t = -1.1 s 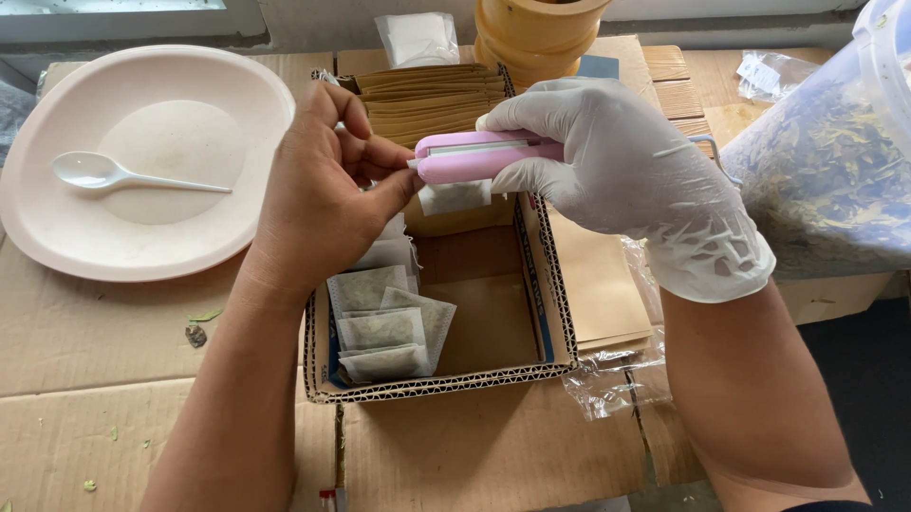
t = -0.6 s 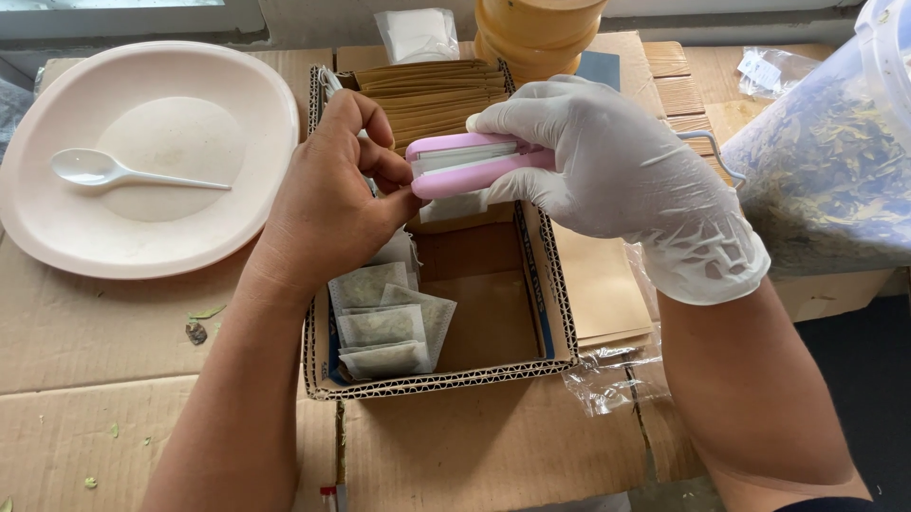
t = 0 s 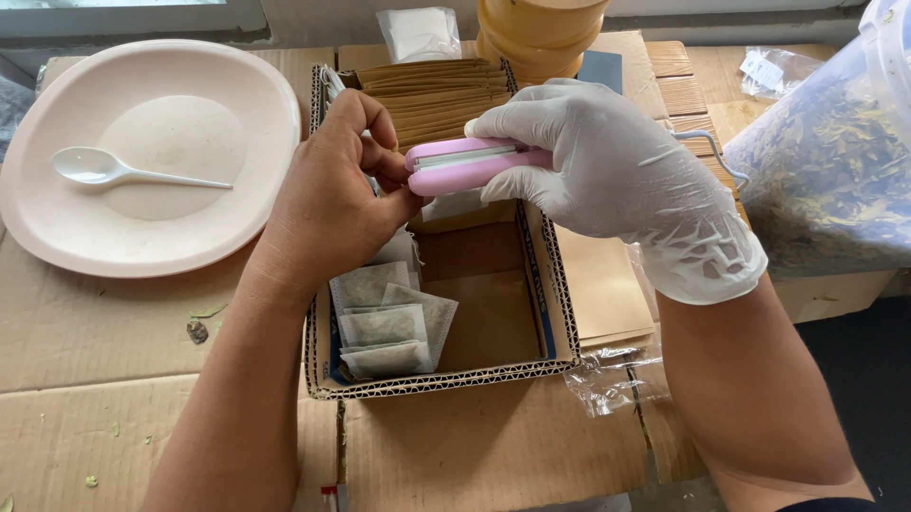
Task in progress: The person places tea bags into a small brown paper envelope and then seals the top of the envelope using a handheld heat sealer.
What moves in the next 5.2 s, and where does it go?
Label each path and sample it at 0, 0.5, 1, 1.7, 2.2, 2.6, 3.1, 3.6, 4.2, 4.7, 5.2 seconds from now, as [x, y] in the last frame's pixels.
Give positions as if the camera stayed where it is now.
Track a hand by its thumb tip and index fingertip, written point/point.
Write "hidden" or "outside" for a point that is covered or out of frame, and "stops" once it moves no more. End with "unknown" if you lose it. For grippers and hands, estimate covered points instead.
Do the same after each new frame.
pink handheld heat sealer: [473, 164] [471, 164] [468, 166] [464, 165] [452, 150] stops
left hand: [418, 194]/[386, 151] [418, 192]/[387, 153] [447, 181]/[416, 178] [440, 177]/[415, 174] [424, 162]/[402, 165] [422, 152]/[400, 168] [417, 147]/[398, 166] [414, 145]/[396, 168] [416, 150]/[400, 169] stops
right hand: [481, 192]/[483, 159] [491, 178]/[485, 163] [490, 171]/[484, 175] [472, 165]/[481, 173] [468, 154]/[454, 118] [469, 141]/[484, 151] [464, 139]/[511, 166] [460, 142]/[499, 163] [458, 144]/[509, 168] [457, 142]/[517, 170] [459, 144]/[519, 171]

